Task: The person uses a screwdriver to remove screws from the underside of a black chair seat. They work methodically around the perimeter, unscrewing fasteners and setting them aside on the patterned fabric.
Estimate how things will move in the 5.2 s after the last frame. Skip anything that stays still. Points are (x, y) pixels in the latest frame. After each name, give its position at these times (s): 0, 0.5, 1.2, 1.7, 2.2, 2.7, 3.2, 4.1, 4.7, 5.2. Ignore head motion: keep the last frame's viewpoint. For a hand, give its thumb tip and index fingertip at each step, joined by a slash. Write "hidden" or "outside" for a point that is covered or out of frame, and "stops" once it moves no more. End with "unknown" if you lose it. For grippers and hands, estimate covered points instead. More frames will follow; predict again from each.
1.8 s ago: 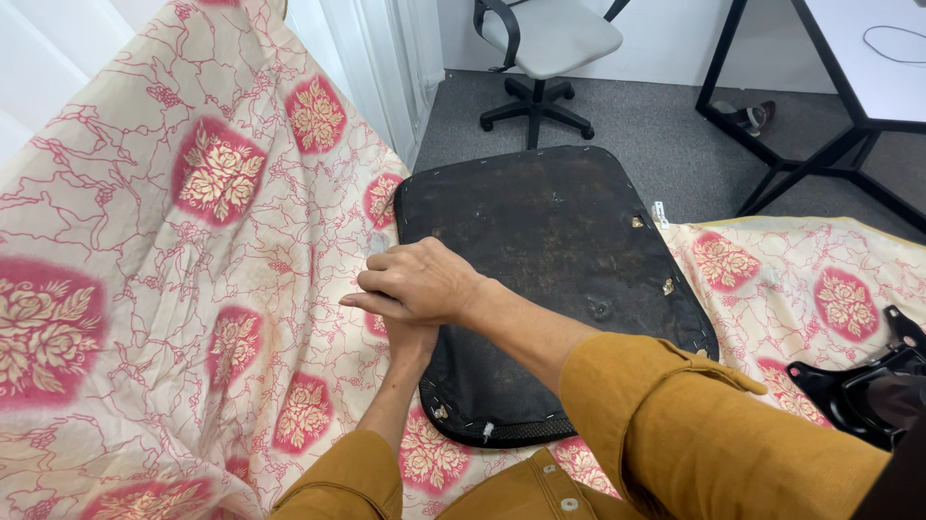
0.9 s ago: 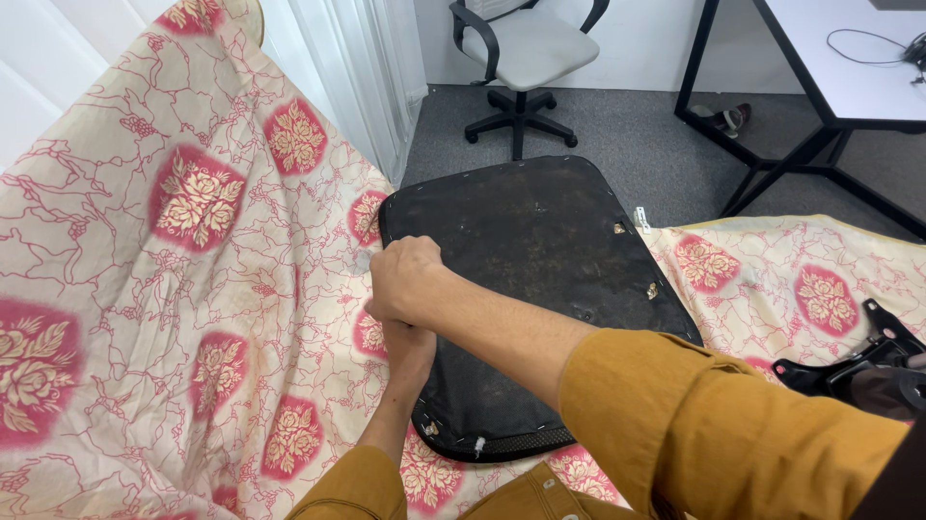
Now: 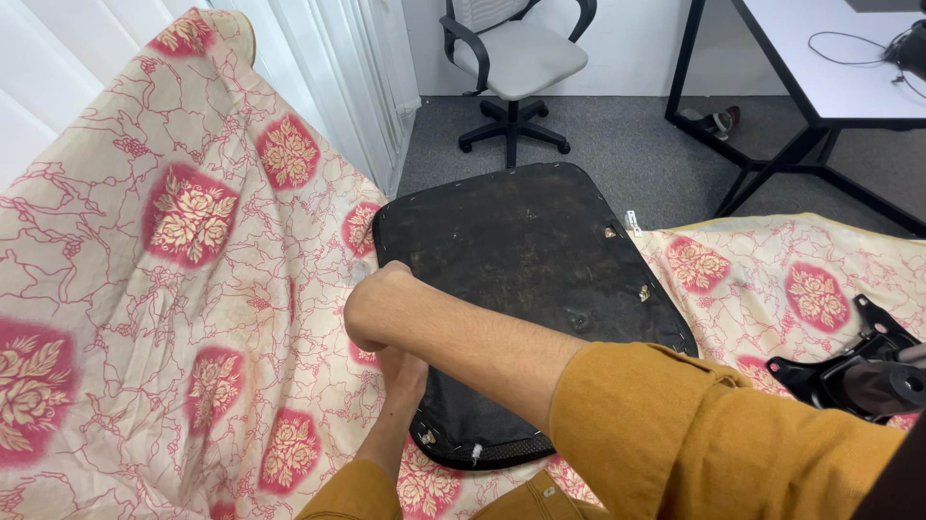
left hand: (421, 317)/(414, 320) (423, 349)/(410, 352) (416, 353)/(403, 358) (424, 350)/(398, 348) (423, 352)/(400, 351) (419, 346)/(405, 354) (419, 346)/(411, 362) (414, 348)/(394, 352) (412, 350)/(389, 351) (419, 351)/(405, 350)
right hand: (384, 334)/(380, 329) (369, 336)/(374, 321) (368, 335)/(363, 314) (382, 354)/(380, 316) (381, 354)/(377, 327) (379, 341)/(384, 318) (375, 326)/(380, 310) (315, 303)/(332, 305) (333, 301)/(320, 258) (331, 300)/(364, 309)

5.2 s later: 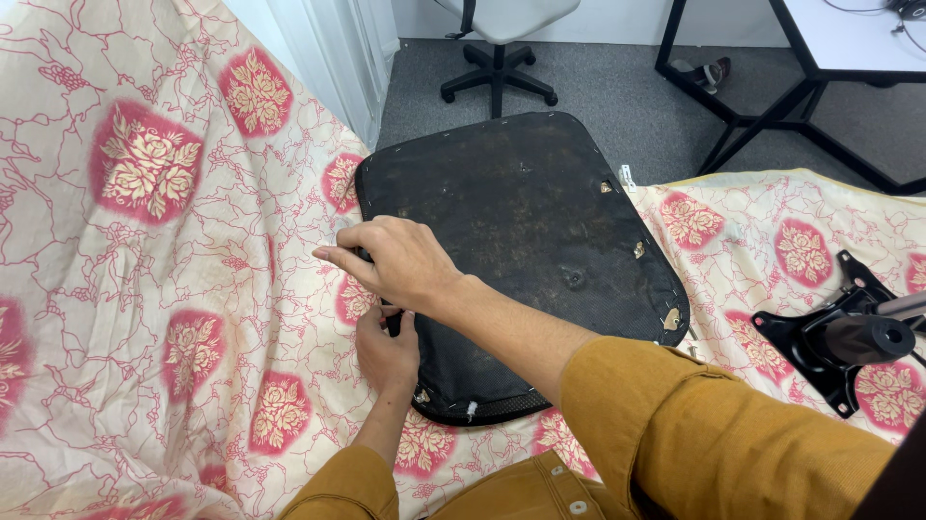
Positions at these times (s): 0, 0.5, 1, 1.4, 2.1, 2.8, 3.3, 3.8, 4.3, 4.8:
right hand: (318, 256)/(353, 266) (297, 249)/(360, 280) (307, 248)/(358, 278) (313, 250)/(358, 278) (327, 243)/(366, 273) (341, 235)/(376, 269) (354, 254)/(372, 253) (343, 250)/(380, 251) (330, 235)/(372, 252) (364, 244)/(372, 225)

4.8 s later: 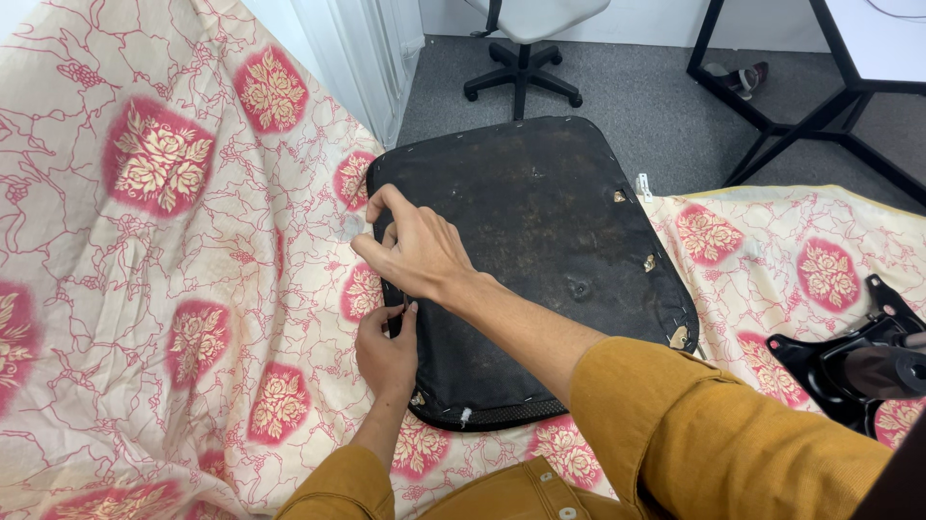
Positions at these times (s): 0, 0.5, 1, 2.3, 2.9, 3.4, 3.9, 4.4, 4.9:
black-handled screwdriver: hidden hidden (370, 263) hidden hidden hidden hidden (394, 293) hidden
left hand: (413, 307)/(401, 311) (409, 308)/(397, 303) (409, 306)/(400, 307) (407, 314)/(396, 314) (417, 321)/(400, 316) (403, 326)/(391, 325) (408, 316)/(397, 316) stops
right hand: (367, 244)/(376, 225) (349, 248)/(361, 212) (370, 281)/(371, 270) (340, 266)/(396, 268) (272, 330)/(318, 350) (311, 266)/(340, 287) (312, 262)/(338, 257) (334, 283)/(385, 267) (305, 275)/(384, 261)

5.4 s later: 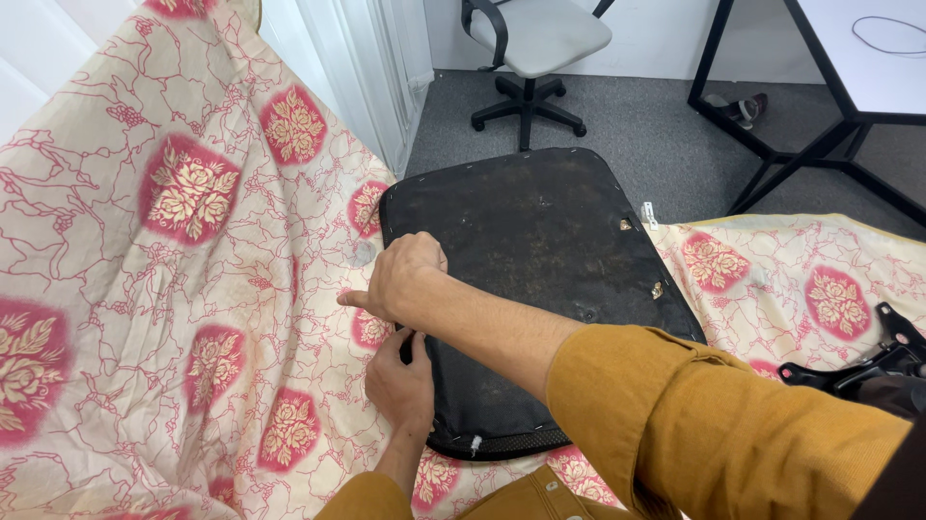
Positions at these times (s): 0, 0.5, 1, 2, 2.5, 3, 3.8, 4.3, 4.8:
black chair seat: (532, 299) (531, 300) (528, 296) (515, 298) (506, 297) (511, 301) (517, 300) (518, 294) (524, 282)
black-handled screwdriver: hidden hidden hidden hidden (402, 309) (440, 319) (492, 333) (644, 241) (667, 232)
left hand: (417, 333)/(410, 328) (410, 345)/(405, 355) (411, 349)/(398, 354) (407, 336)/(402, 334) (411, 341)/(398, 340) (414, 342)/(400, 340) (410, 337)/(390, 339) (414, 303)/(398, 319) (417, 275)/(410, 300)
right hand: (335, 304)/(407, 292) (371, 312)/(368, 286) (382, 347)/(375, 317) (382, 317)/(369, 300) (407, 297)/(401, 282) (377, 300)/(381, 291) (506, 350)/(535, 349) (637, 256)/(648, 269) (651, 246)/(669, 263)

